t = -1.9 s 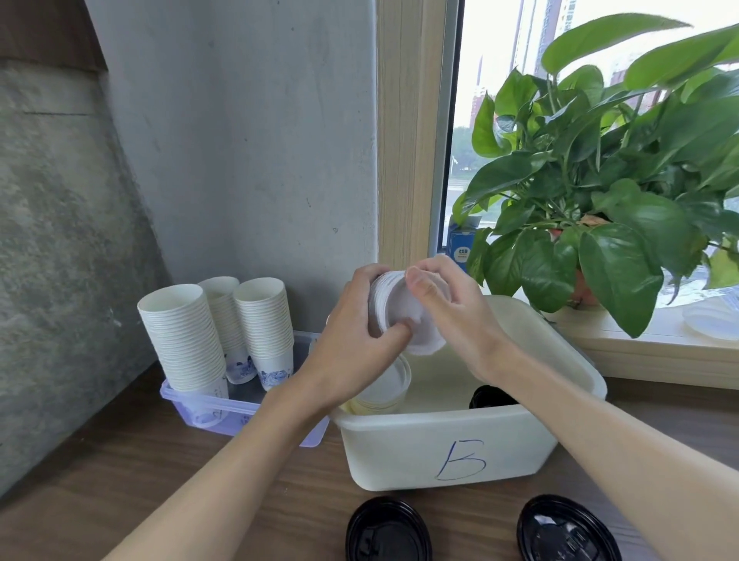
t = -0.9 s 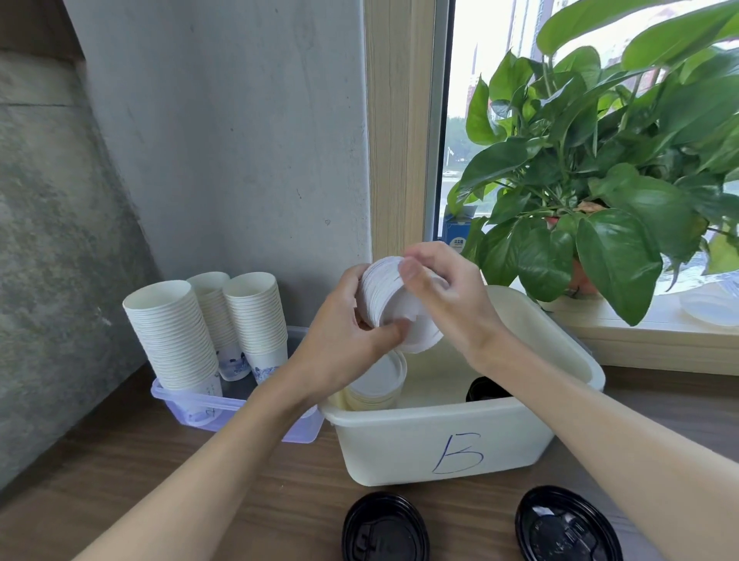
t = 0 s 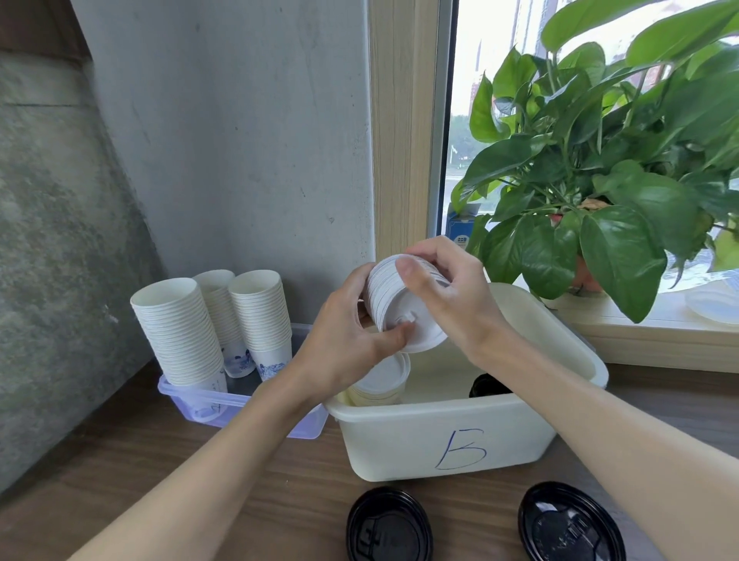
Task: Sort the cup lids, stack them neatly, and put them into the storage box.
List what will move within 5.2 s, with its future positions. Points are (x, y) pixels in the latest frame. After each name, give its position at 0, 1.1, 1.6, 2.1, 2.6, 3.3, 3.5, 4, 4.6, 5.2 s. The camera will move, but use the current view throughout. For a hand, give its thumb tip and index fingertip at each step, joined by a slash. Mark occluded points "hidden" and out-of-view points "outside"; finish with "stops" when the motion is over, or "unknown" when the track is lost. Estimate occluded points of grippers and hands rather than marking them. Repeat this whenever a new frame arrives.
stack of white cup lids: (409, 303) (417, 313) (414, 306) (416, 315) (413, 315) (413, 318) (413, 305) (421, 313) stops
left hand: (414, 327)/(406, 278) (411, 325)/(403, 258) (408, 324)/(411, 277) (409, 332)/(419, 282) (408, 307)/(398, 258) (405, 324)/(407, 276) (407, 310)/(394, 264) (419, 321)/(412, 284) (408, 317)/(405, 278) (411, 327)/(404, 288)
right hand: (400, 261)/(400, 259) (396, 285)/(396, 266) (390, 280)/(392, 254) (394, 280)/(398, 271) (395, 285)/(392, 264) (401, 270)/(408, 285) (411, 258)/(414, 274) (418, 262)/(400, 262) (406, 268)/(396, 268) (405, 275)/(405, 269)

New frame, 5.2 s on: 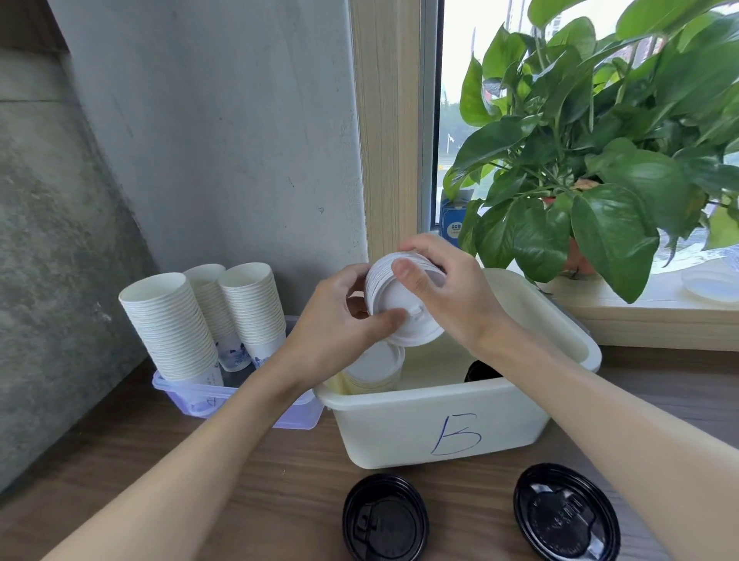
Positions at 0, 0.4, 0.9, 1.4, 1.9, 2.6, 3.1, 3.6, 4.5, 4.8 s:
stack of white cup lids: (405, 298) (404, 302) (421, 301) (430, 345) (427, 354) stops
single white cup lid: hidden hidden hidden (370, 394) (370, 394) (370, 394) (375, 394) (391, 317) (374, 303) (391, 304)
left hand: (401, 314)/(394, 275) (400, 315)/(395, 277) (402, 319)/(385, 276) (384, 351)/(388, 290) (382, 354)/(388, 295) (383, 347)/(389, 298) (383, 347)/(388, 301) (391, 305)/(384, 305) (354, 284)/(356, 288) (372, 285)/(371, 288)
right hand: (393, 261)/(394, 256) (390, 258)/(387, 256) (426, 290)/(422, 282) (432, 332)/(444, 341) (409, 335)/(417, 327) (371, 397)/(383, 373) (393, 392)/(396, 366) (422, 297)/(424, 282) (415, 327)/(413, 339) (428, 333)/(436, 312)

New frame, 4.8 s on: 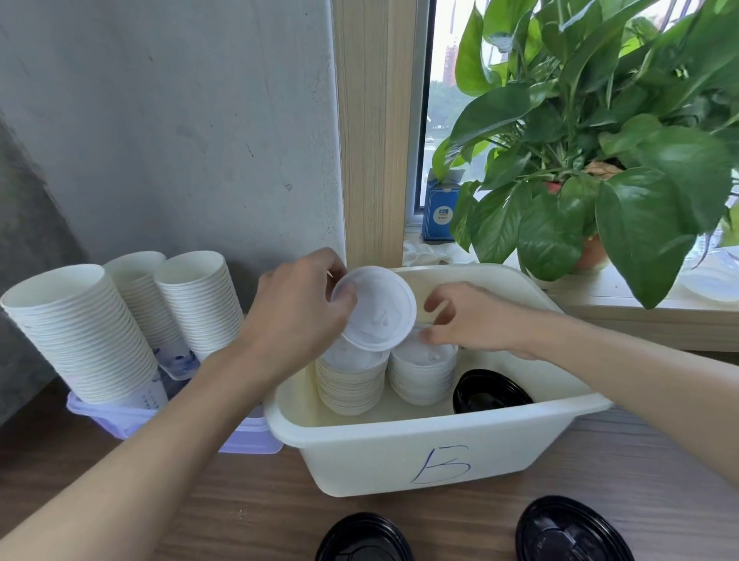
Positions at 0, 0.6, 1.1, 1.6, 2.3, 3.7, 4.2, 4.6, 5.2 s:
stack of white cup lids: (423, 368) (419, 373) (444, 302) (405, 301) (378, 287) (382, 291) (384, 291) (389, 292) (393, 288)
left hand: (350, 283)/(349, 286) (351, 288)/(347, 293) (352, 278)/(348, 282) (362, 271)/(342, 287) (381, 270)/(375, 251) (390, 306)/(380, 253) (388, 307)/(384, 252) (388, 310)/(379, 257) (389, 306)/(384, 249)
right hand: (416, 338)/(424, 311) (408, 381)/(423, 316) (409, 312)/(411, 273) (381, 317)/(385, 265) (377, 230)/(365, 233) (358, 254)/(365, 230) (349, 274)/(366, 238) (363, 262)/(369, 230) (372, 240)/(378, 236)

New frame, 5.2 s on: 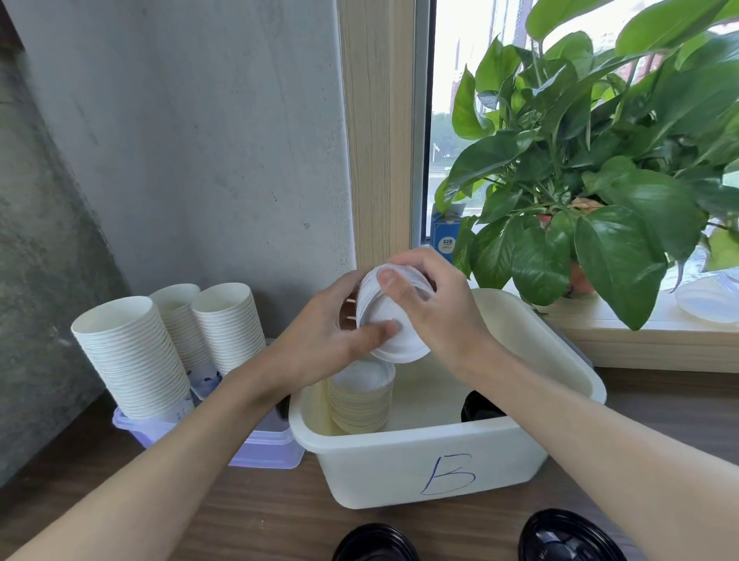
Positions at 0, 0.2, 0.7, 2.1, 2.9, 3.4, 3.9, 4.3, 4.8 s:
stack of white cup lids: (395, 313) (390, 307) (392, 320) (434, 382) (427, 379) stops
stack of black cup lids: (480, 407) (480, 407) (480, 407) (480, 407) (491, 407) (483, 396) (493, 330) (510, 358) (590, 363)
short stack of white cup lids: hidden hidden hidden hidden hidden hidden (464, 366) (466, 397) (393, 346)
left hand: (395, 329)/(390, 279) (388, 322)/(383, 276) (400, 331)/(387, 270) (402, 351)/(396, 314) (409, 367)/(401, 324) (407, 357)/(400, 322) (388, 299)/(399, 310) (455, 307)/(489, 330) (371, 353)/(375, 307)
right hand: (378, 273)/(385, 269) (381, 276)/(381, 262) (370, 283)/(375, 267) (435, 368)/(442, 359) (481, 404)/(466, 368) (481, 382)/(468, 355) (488, 308)/(493, 281) (497, 309)/(487, 296) (586, 304)/(575, 296)

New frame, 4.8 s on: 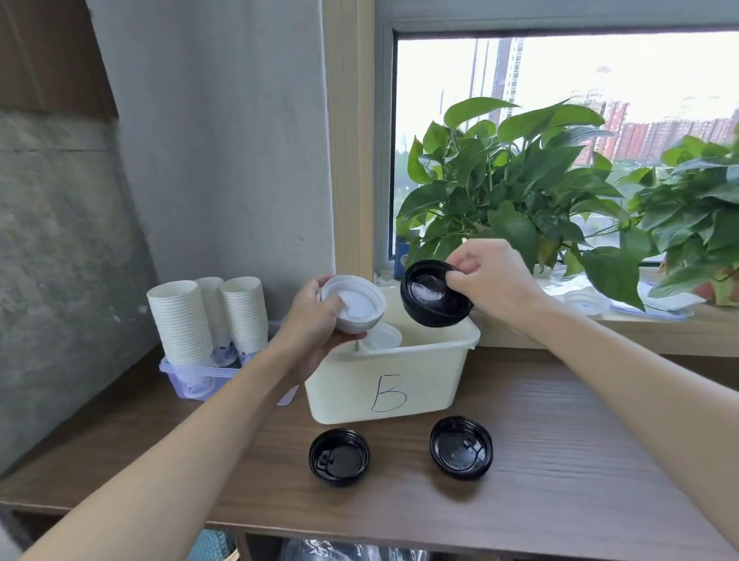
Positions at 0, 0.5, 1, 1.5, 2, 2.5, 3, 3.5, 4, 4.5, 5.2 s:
stack of white cup lids: (382, 339) (382, 339) (382, 339) (382, 339) (378, 346) (380, 326) (378, 297) (377, 294) (366, 293) (371, 292) (377, 292)
stack of black cup lids: (436, 294) (467, 400) (462, 431) stops
short stack of white cup lids: (353, 304) (388, 311) (380, 311) (342, 289) (343, 300) (347, 296) (340, 289) (346, 287) (365, 294) hidden hidden
left hand: (340, 307)/(343, 282) (373, 314)/(382, 288) (365, 315)/(377, 289) (346, 285)/(336, 263) (345, 294)/(334, 273) (351, 289)/(348, 296) (341, 268)/(350, 274) (346, 265)/(351, 273) (360, 271)/(349, 270) (374, 301)/(367, 271) (380, 306)/(363, 258)
right hand: (450, 275)/(444, 270) (473, 377)/(477, 377) (467, 377)/(465, 384) (401, 314)/(406, 319) (390, 345)/(390, 332) (396, 316)/(402, 311) (388, 288)/(384, 288) (385, 275)/(382, 280) (373, 281)/(366, 264) (369, 265)/(370, 264) (376, 260)/(375, 264)

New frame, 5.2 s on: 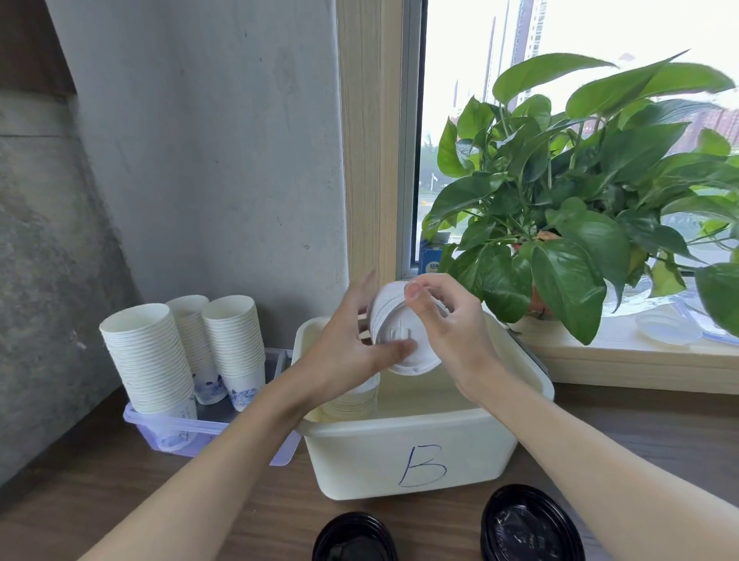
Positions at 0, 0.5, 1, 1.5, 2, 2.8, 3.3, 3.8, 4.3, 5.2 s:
stack of white cup lids: (408, 327) (408, 334) (413, 324) (411, 338) (408, 325) (413, 329) (422, 333) (408, 366) (409, 379) (415, 398)
left hand: (410, 346)/(386, 277) (407, 349)/(390, 282) (414, 348)/(391, 286) (402, 354)/(402, 296) (403, 340)/(393, 277) (405, 345)/(410, 290) (397, 323)/(390, 302) (387, 380)/(379, 341) (387, 381)/(377, 351) outside/(333, 501)
right hand: (406, 285)/(404, 287) (388, 307)/(396, 287) (415, 286)/(413, 283) (390, 310)/(397, 288) (404, 293)/(404, 278) (407, 290)/(397, 291) (420, 305)/(411, 307) (404, 338)/(414, 352) (388, 376)/(405, 341) outside/(516, 504)

